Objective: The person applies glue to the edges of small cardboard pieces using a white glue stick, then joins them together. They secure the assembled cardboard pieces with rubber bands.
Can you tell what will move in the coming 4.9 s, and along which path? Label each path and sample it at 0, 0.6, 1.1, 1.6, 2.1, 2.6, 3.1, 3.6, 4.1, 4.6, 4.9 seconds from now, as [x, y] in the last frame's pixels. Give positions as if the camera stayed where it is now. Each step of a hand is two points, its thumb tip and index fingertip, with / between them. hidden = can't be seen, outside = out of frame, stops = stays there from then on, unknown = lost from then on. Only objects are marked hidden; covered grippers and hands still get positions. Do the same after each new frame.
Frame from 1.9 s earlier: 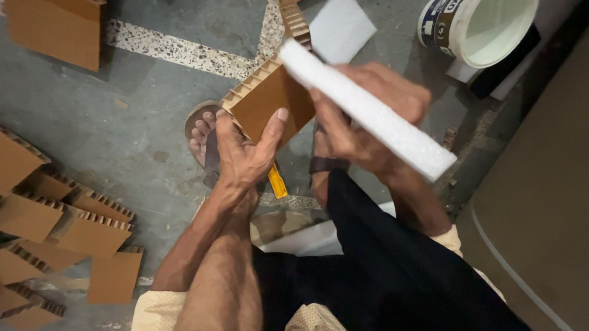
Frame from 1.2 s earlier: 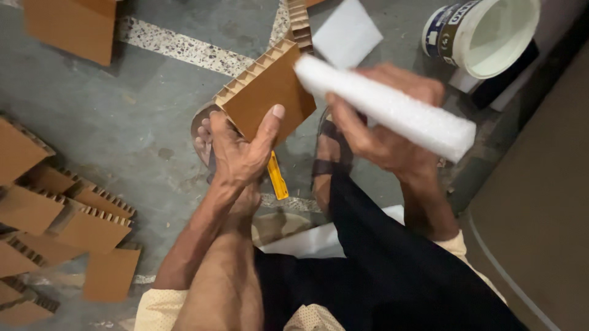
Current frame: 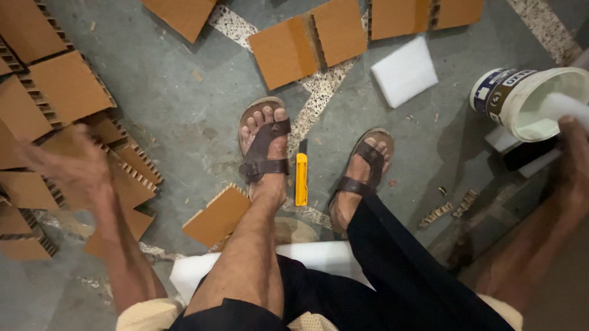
white foam applicator block: [569, 110] [556, 105] outside [573, 114] [575, 133] [557, 166] [466, 177] [460, 176] [502, 211] [456, 168] [465, 145]
hinged honeycomb cardboard piece: [41, 99] [74, 101] [144, 92] [230, 101] [272, 98] [341, 91] [348, 105] [344, 108] [350, 90] [356, 103] [351, 111]
left hand: [270, 174]/[247, 165] [280, 179]/[261, 171] [282, 174]/[267, 165] [291, 171]/[280, 161] [305, 160]/[299, 152] [318, 127]/[324, 108] [326, 148]/[330, 135] [323, 149]/[329, 135] [332, 111]/[332, 97] [363, 124]/[361, 111] [358, 129]/[350, 111]
right hand: [561, 125]/[561, 117] [561, 125]/[552, 128] [574, 121]/outside [557, 113]/[572, 114] outside [542, 172]/[536, 161] [423, 144]/[424, 143] [417, 144]/[420, 141] [442, 164]/[447, 160] [408, 128]/[421, 122] [424, 112]/[432, 100]

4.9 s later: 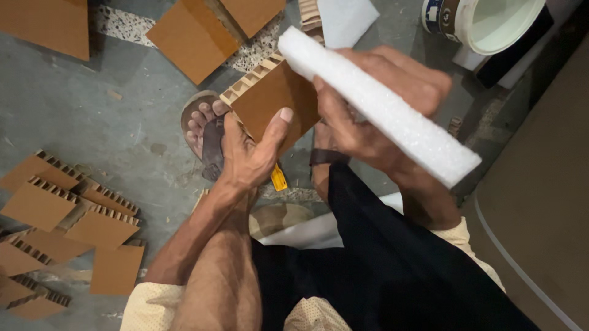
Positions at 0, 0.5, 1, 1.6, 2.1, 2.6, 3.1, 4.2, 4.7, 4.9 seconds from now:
white foam applicator block: [379, 106] [426, 126] [383, 142] [504, 81] [526, 6] [528, 2] [551, 15] [395, 120] [395, 75] [387, 120]
hinged honeycomb cardboard piece: [285, 90] [279, 77] [242, 44] hidden hidden hidden hidden hidden hidden hidden
hinged honeycomb cardboard piece: [69, 216] [69, 216] [69, 216] [69, 216] [69, 216] [78, 232] [58, 147] [296, 58] [292, 79] [288, 68]
left hand: [284, 114]/[274, 95] [274, 112]/[266, 88] [233, 76]/[227, 59] [101, 167]/[17, 180] [117, 210]/[54, 240] [126, 230]/[95, 242] [78, 207]/[55, 183] [253, 118]/[255, 90] [262, 130]/[262, 109] [253, 127]/[252, 99]
right hand: [325, 83]/[328, 67] [339, 101]/[350, 92] [344, 147]/[335, 143] [448, 75]/[479, 65] [491, 22]/[519, 6] [487, 28]/[504, 11] [571, 20]/[560, 25] [340, 108]/[352, 89] [336, 68]/[347, 52] [337, 100]/[341, 89]

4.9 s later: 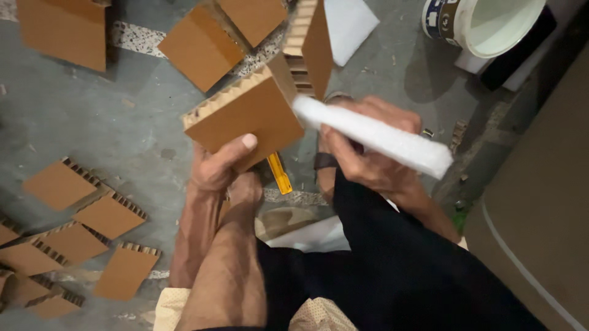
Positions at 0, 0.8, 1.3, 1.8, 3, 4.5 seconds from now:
white foam applicator block: [373, 135] [358, 156] [343, 119] [374, 119] [461, 89] [521, 1]
hinged honeycomb cardboard piece: [276, 87] [260, 80] [262, 98] [252, 91] hidden hidden
hinged honeycomb cardboard piece: [86, 200] [86, 200] [86, 200] [86, 200] [90, 219] [162, 172]
left hand: [247, 142]/[246, 115] [263, 118]/[259, 97] [267, 124]/[258, 98] [255, 125]/[249, 100] [128, 216]/[71, 233] [135, 216]/[129, 203]
right hand: [325, 116]/[327, 107] [310, 131]/[317, 118] [293, 97]/[294, 83] [305, 98]/[310, 88] [414, 89]/[443, 76] [492, 22]/outside

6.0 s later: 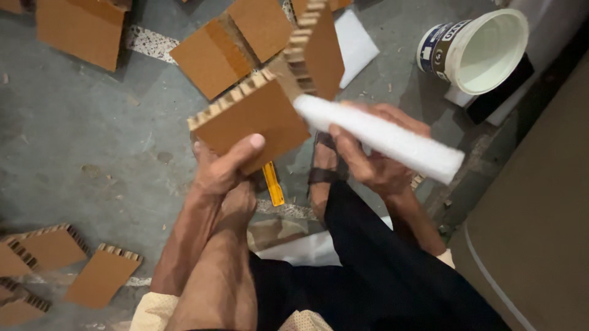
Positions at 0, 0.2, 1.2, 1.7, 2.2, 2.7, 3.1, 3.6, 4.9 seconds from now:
white foam applicator block: [379, 138] [378, 105] [370, 173] [353, 130] [360, 165] [348, 147] [388, 139] [463, 119] [495, 59]
hinged honeycomb cardboard piece: [281, 87] [283, 106] [282, 81] [287, 97] [280, 91] [259, 85] [160, 110] stops
left hand: [256, 141]/[253, 115] [265, 149]/[266, 126] [257, 125]/[256, 100] [284, 133]/[277, 112] [271, 127]/[268, 110] [243, 132]/[240, 114] [138, 171]/[93, 175] [232, 188]/[216, 181] [167, 125]/[196, 105]
right hand: [334, 123]/[341, 105] [332, 98]/[349, 76] [331, 155]/[341, 135] [312, 109]/[323, 87] [323, 148]/[326, 140] [312, 143]/[315, 134] [354, 147]/[364, 136] [422, 119]/[446, 113] [535, 63]/[530, 66]

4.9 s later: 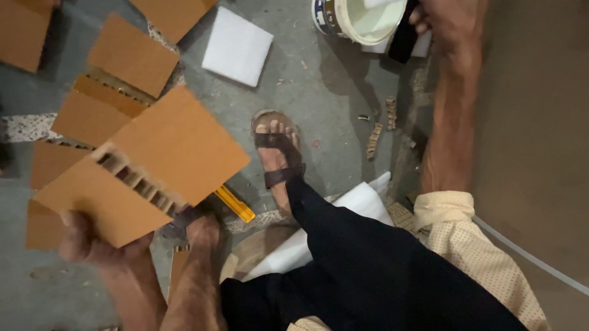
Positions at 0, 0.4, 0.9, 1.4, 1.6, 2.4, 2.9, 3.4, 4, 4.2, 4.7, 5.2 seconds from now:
white foam applicator block: [379, 3] [406, 23] [291, 152] [284, 143] [299, 140] [331, 160] [270, 156] [299, 162] [281, 135] [271, 163] [289, 146] [291, 138]
hinged honeycomb cardboard piece: [143, 175] [172, 133] [196, 111] [227, 138] [232, 133] [175, 104] [195, 120] [205, 124] [195, 127] [179, 123] [16, 193] outside
left hand: [66, 215]/[92, 178] [142, 186]/[147, 160] [193, 178]/[183, 155] [210, 188]/[201, 164] [212, 188]/[203, 163] [154, 166]/[144, 141] [193, 156]/[183, 137] [203, 161]/[194, 141] [189, 166]/[174, 146] [175, 171]/[158, 151] outside outside
right hand: outside [405, 22]/[403, 41] [242, 143]/[242, 131] [234, 138]/[227, 124] [254, 141]/[250, 128] [269, 157]/[271, 145] [215, 142]/[214, 126] [219, 146]/[222, 149] [215, 133]/[218, 123] [210, 161]/[208, 155] [251, 158]/[255, 146] [259, 153]/[264, 144]

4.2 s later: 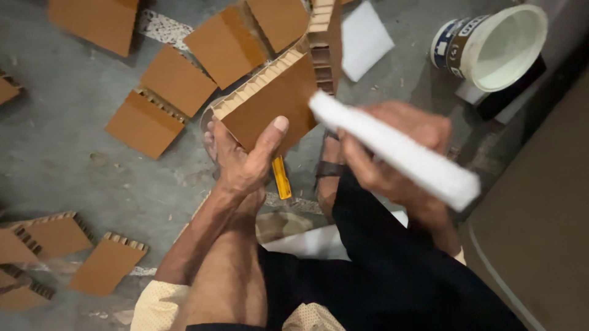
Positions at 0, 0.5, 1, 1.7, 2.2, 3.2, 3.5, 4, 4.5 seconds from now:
white foam applicator block: [396, 149] [387, 145] [382, 141] [536, 100] outside [498, 76] [517, 74] [520, 102] [419, 144]
hinged honeycomb cardboard piece: [290, 85] [134, 83] [85, 117] stops
hinged honeycomb cardboard piece: hidden hidden hidden hidden hidden [204, 89] [240, 88] [302, 70] [317, 78]
left hand: [281, 123]/[271, 100] [100, 127]/[62, 98] [45, 171]/outside [264, 182]/[241, 166] [260, 172]/[240, 158] [169, 114]/[182, 87] [192, 117]/[204, 91] [259, 110]/[252, 79] [284, 133]/[282, 111]
right hand: [337, 125]/[342, 119] [344, 141]/[354, 133] [342, 142]/[352, 136] [489, 90]/[523, 82] [538, 53]/[535, 59] [539, 58]/[534, 60] [572, 78]/[554, 76] [518, 112]/[508, 94] [374, 111]/[383, 101]

